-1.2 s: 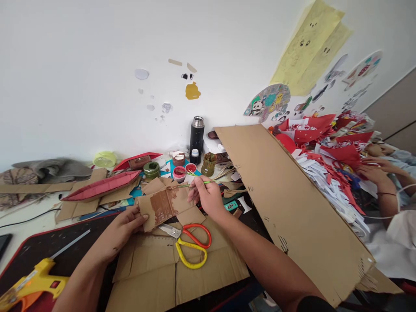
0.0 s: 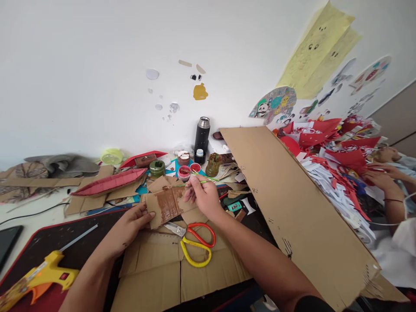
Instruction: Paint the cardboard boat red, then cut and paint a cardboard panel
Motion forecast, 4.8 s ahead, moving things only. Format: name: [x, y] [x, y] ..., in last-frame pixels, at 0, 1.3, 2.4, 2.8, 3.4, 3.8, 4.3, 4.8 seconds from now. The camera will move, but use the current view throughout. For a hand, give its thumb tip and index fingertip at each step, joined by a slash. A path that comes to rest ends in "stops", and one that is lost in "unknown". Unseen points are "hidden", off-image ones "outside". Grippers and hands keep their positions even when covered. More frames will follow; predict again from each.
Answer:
thin green paintbrush: [196, 184] [202, 184] [203, 191] [205, 192] [204, 195] [206, 197] [211, 195] [211, 199]
left hand: [161, 213]/[160, 209] [165, 214]/[156, 217] [162, 217]/[158, 211] [160, 214]/[158, 209] [159, 214]/[159, 209] [159, 214]/[158, 206] stops
right hand: [190, 175]/[187, 188] [203, 175]/[199, 186] [205, 181]/[201, 193] [208, 182]/[205, 194] [206, 183]/[202, 196] [209, 184]/[206, 197] [212, 184]/[209, 197] [214, 188]/[211, 201]

